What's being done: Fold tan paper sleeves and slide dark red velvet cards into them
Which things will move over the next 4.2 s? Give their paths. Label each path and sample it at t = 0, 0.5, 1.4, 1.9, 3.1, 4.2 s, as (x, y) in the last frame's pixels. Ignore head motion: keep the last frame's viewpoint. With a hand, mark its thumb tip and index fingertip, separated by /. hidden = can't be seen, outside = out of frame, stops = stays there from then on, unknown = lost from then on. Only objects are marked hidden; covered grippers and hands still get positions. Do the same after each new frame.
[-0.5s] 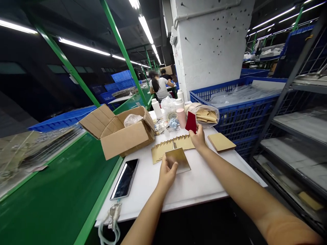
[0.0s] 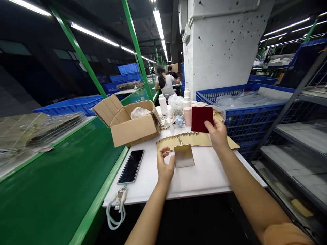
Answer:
dark red velvet square: (202, 119) (191, 168) (185, 158) stops
metal stand with square base and curved arm: (184, 156) (183, 152) (181, 144) stops
left hand: (174, 156)/(169, 149) (182, 166)/(181, 166) (177, 155)/(177, 159) (176, 152)/(176, 156) (176, 153)/(176, 158) (177, 149)/(173, 158)
right hand: (206, 123)/(205, 120) (196, 168)/(193, 166) (193, 155)/(194, 158) stops

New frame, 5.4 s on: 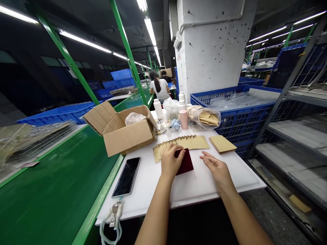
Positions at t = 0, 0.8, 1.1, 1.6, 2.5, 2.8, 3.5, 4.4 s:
dark red velvet square: (185, 162) (182, 160) (182, 157) (180, 151) (180, 153) stops
metal stand with square base and curved arm: hidden (178, 148) (178, 145) hidden hidden hidden hidden (174, 139)
left hand: (183, 151)/(182, 149) (179, 168)/(178, 166) (181, 166)/(181, 164) (182, 161)/(180, 155) (190, 170)/(180, 153) (184, 164)/(173, 150) (178, 160)/(177, 155) (176, 162)/(176, 155)
right hand: (203, 159)/(200, 158) (186, 165)/(186, 160) (186, 165)/(184, 158) (188, 159)/(185, 157) (192, 158)/(185, 156) (189, 161)/(183, 157) (189, 162)/(184, 156) (191, 160)/(183, 159)

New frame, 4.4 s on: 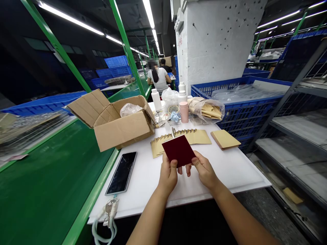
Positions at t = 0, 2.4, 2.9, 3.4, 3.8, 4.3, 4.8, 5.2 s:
tan backing paper sheet: hidden hidden hidden hidden hidden (197, 138) (196, 140) (189, 145)
left hand: (175, 159)/(176, 152) (190, 160)/(190, 158) (190, 164)/(191, 161) (188, 141)/(188, 143) (177, 138)/(179, 141) (183, 142)/(187, 140) (182, 137)/(182, 140) (179, 135)/(178, 138)

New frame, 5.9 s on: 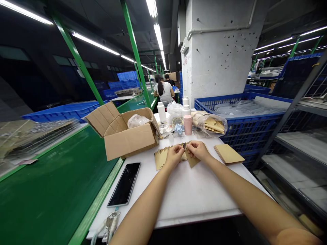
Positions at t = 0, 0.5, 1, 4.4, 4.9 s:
right hand: (187, 145)/(189, 151) (187, 146)/(189, 150) (187, 144)/(188, 148) (186, 142)/(189, 144) (183, 143)/(186, 144)

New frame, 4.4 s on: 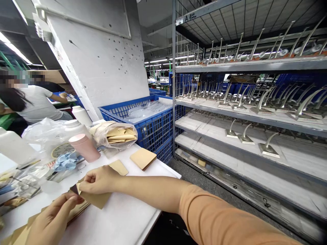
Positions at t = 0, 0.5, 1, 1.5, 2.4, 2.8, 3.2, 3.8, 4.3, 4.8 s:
tan backing paper sheet: (97, 197) (100, 198) (97, 198) (97, 199) (99, 211) (94, 212) (105, 166) (125, 140) hidden hidden
dark red velvet square: (75, 190) (76, 190) (75, 190) (73, 192) (76, 202) (71, 204) (60, 199) (31, 225) (43, 222) (50, 208)
right hand: (79, 190)/(87, 189) (74, 194)/(83, 190) (76, 192)/(84, 191) (78, 191)/(84, 192) (79, 201)/(89, 203) (74, 205)/(84, 203) (117, 153)/(120, 152) (116, 146)/(116, 147) (108, 151)/(110, 152) (76, 196)/(73, 197)

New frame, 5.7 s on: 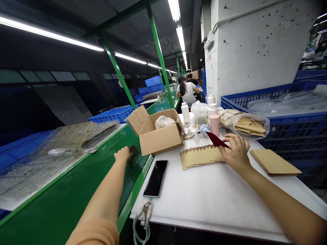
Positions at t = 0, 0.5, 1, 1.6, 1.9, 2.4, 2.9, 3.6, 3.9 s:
dark red velvet square: (217, 141) (219, 142) (323, 188) (235, 211) (225, 201) (222, 189) (221, 187) (218, 190) (214, 196)
metal stand with square base and curved arm: (132, 152) (110, 153) (204, 179) (220, 176) (218, 173) (216, 164) (216, 163) (224, 172) (220, 180)
left hand: (133, 152)/(130, 150) (109, 155)/(105, 156) (205, 184)/(198, 174) (214, 202)/(211, 200) (212, 199)/(210, 201) (210, 182)/(209, 187) (209, 180)/(208, 186) (208, 181)/(208, 187) (206, 181)/(207, 188)
right hand: (222, 147)/(222, 143) (222, 146)/(223, 142) outside (242, 213)/(232, 197) (240, 203)/(241, 186) (235, 187)/(235, 192) (234, 186)/(235, 191) (233, 200)/(230, 199) (229, 208)/(224, 206)

